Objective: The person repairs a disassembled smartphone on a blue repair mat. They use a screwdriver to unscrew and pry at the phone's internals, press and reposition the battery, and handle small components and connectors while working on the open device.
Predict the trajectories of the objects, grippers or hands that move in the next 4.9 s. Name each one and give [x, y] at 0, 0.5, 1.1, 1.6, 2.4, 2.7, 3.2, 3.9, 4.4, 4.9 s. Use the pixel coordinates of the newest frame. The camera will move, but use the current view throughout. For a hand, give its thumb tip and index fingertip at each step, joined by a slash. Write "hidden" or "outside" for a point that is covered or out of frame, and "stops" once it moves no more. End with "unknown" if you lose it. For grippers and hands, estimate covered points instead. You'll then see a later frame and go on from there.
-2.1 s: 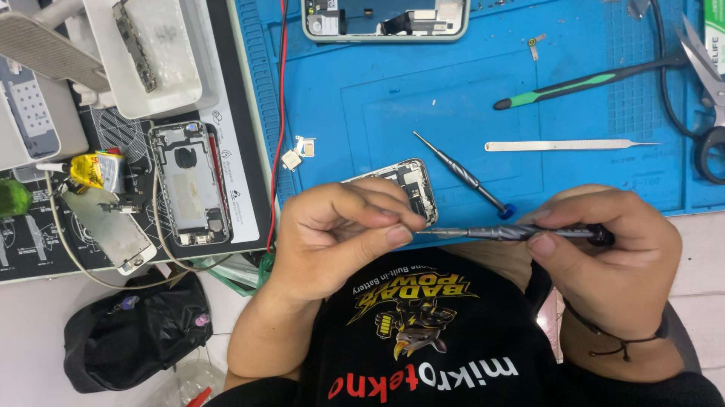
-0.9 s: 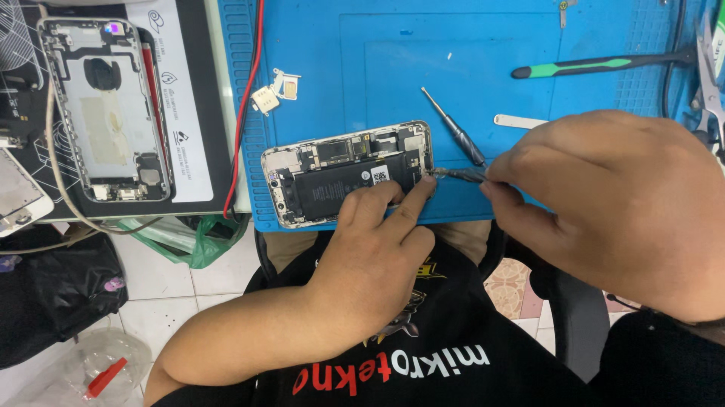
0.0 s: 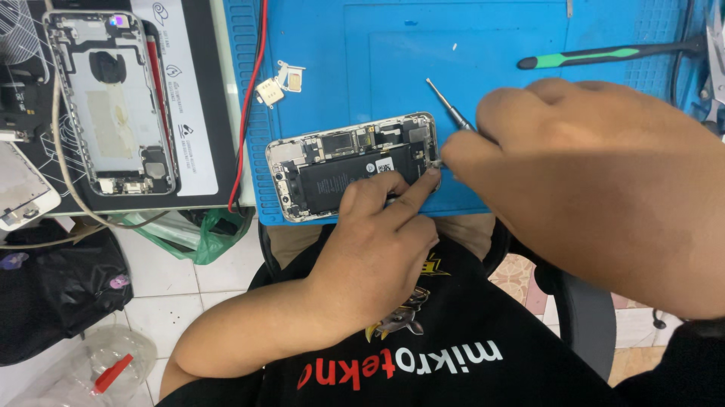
silver screwdriver with black cap: [442, 164] [491, 208] [585, 292] [479, 320] [458, 327] [460, 326] [512, 250] [439, 234] [421, 221] [407, 210]
open smartphone with black battery: [352, 167] [326, 251] [326, 251] [326, 251] [326, 251] [326, 251] [322, 245] [332, 237] stops
left hand: [427, 245]/[420, 240] [366, 285]/[341, 284] [373, 368]/[352, 360] outside/[337, 399] outside/[336, 395] [350, 395]/[340, 383] [428, 370]/[427, 308] [430, 363]/[434, 285] stops
right hand: [505, 189]/[498, 155] [478, 230]/[477, 202] [585, 312]/[607, 260] [510, 326]/[513, 291] [472, 323]/[481, 295] [473, 325]/[488, 297] [537, 269]/[555, 241] [463, 235]/[465, 220] [445, 222]/[487, 202] [451, 226]/[479, 197]

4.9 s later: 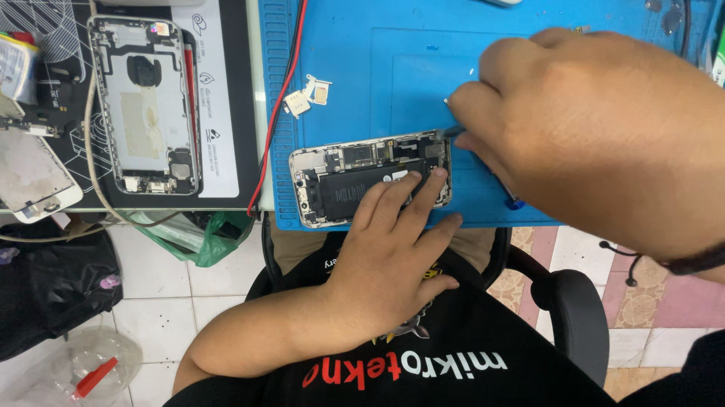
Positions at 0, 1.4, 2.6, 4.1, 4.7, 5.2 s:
silver screwdriver with black cap: [455, 132] [453, 75] [464, 81] stops
open smartphone with black battery: [370, 179] [373, 180] [373, 180] [371, 183] [384, 179] [387, 179]
square metal shield plate: [297, 103] [297, 103] [302, 108] [404, 96] stops
left hand: [451, 289]/[456, 219] [410, 331]/[416, 290] [329, 251]/[307, 220] [356, 236]/[327, 186] [409, 234]/[388, 161] [413, 223]/[398, 160]
right hand: [487, 150]/[511, 125] [464, 107]/[468, 92] [324, 121]/[314, 98] [432, 142]/[423, 128] [440, 124]/[430, 109] [426, 115]/[425, 94]

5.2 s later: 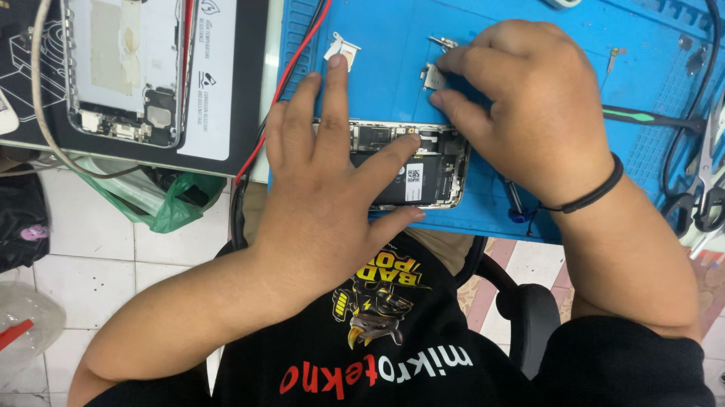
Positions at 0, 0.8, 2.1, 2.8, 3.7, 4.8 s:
square metal shield plate: [433, 77] [438, 135] hidden hidden hidden hidden
left hand: [414, 216]/[412, 146] [415, 220]/[417, 158] [418, 215]/[413, 166] [418, 215]/[414, 158] [419, 218]/[418, 161] [422, 219]/[424, 160]
right hand: [448, 102]/[454, 78] [446, 149]/[455, 127] [446, 162]/[434, 138] [448, 171]/[434, 144] [444, 160]/[437, 138] [444, 165]/[429, 143]

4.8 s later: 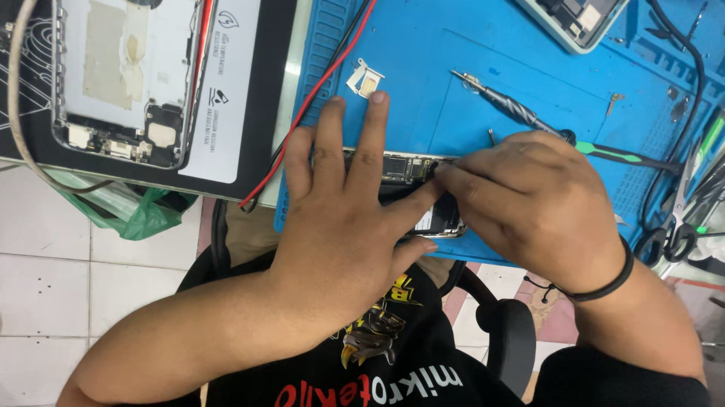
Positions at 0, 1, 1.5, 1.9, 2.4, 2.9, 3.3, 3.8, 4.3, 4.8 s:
screwdriver with blue cap: [493, 138] [493, 138] [493, 138] [493, 138] [493, 138] [493, 138] [493, 138] [493, 138] [506, 192] [528, 204]
left hand: [430, 247]/[437, 190] [426, 261]/[426, 189] [426, 264]/[426, 194] [427, 260]/[427, 193] [431, 261]/[425, 195] [427, 258]/[424, 193] [429, 256]/[424, 193] [426, 256]/[426, 194] [426, 256]/[436, 192] [426, 271]/[440, 200]
right hand: [456, 195]/[445, 174] [479, 201]/[446, 174] [478, 203]/[448, 176] [482, 204]/[448, 178] [480, 203]/[447, 173] [479, 208]/[448, 177] [480, 208]/[447, 175] [469, 201]/[447, 172] [507, 193]/[519, 178] [531, 237]/[536, 206]

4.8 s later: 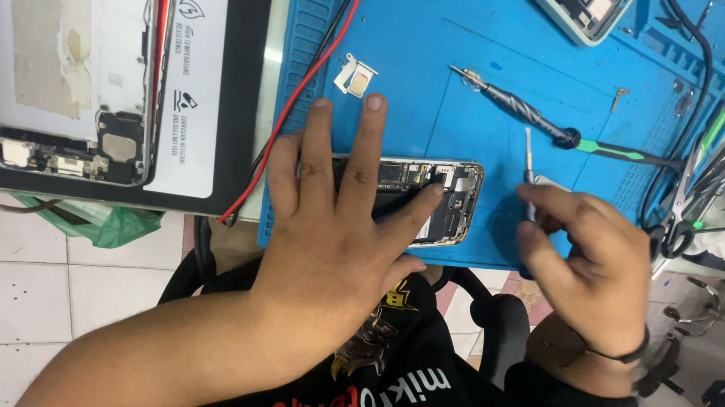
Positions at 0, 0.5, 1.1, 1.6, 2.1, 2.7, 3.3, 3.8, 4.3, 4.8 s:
screwdriver with blue cap: [529, 198] [595, 246] [557, 204] [543, 207] [547, 199] [551, 195] [546, 205] [536, 211] [622, 230] [487, 204]
left hand: [424, 273]/[439, 198] [419, 261]/[434, 195] [419, 263]/[435, 194] [424, 247]/[436, 192] [423, 260]/[436, 192] [421, 261]/[433, 194] [423, 253]/[434, 193] [421, 257]/[434, 193] [418, 260]/[437, 194] [411, 269]/[424, 186]
right hand: [533, 233]/[538, 200] [554, 246]/[556, 223] [476, 186]/[498, 180] [468, 180]/[493, 173] [469, 178]/[492, 167] [474, 178]/[493, 172] [471, 187]/[492, 178] [461, 184]/[478, 175] [524, 213]/[547, 203] [503, 226]/[531, 209]

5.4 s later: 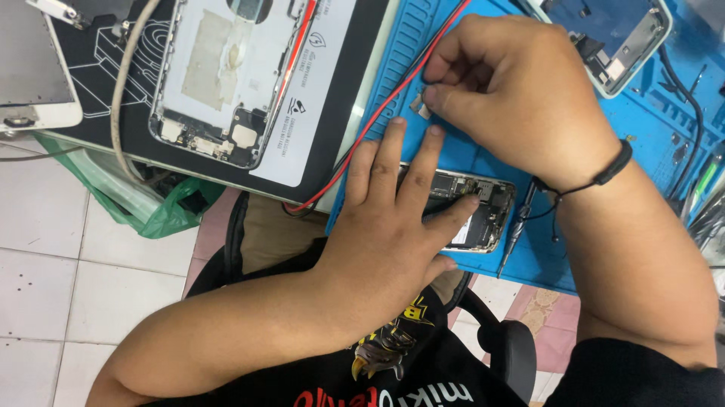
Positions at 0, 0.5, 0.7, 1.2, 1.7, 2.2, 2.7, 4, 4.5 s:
narrow metal bracket: [416, 103] [416, 103] [416, 103] [416, 103] [416, 103] [421, 104] [482, 117] hidden [469, 200]
SIM card tray: [426, 110] [426, 110] [431, 102] [445, 101] [442, 112] stops
right hand: [432, 94]/[440, 74] [442, 106]/[447, 79] [434, 113]/[451, 84] [439, 111]/[460, 85] [432, 89]/[436, 70] [432, 101]/[443, 83] [508, 116]/[516, 95] [488, 196]/[476, 190] [487, 197]/[488, 200]

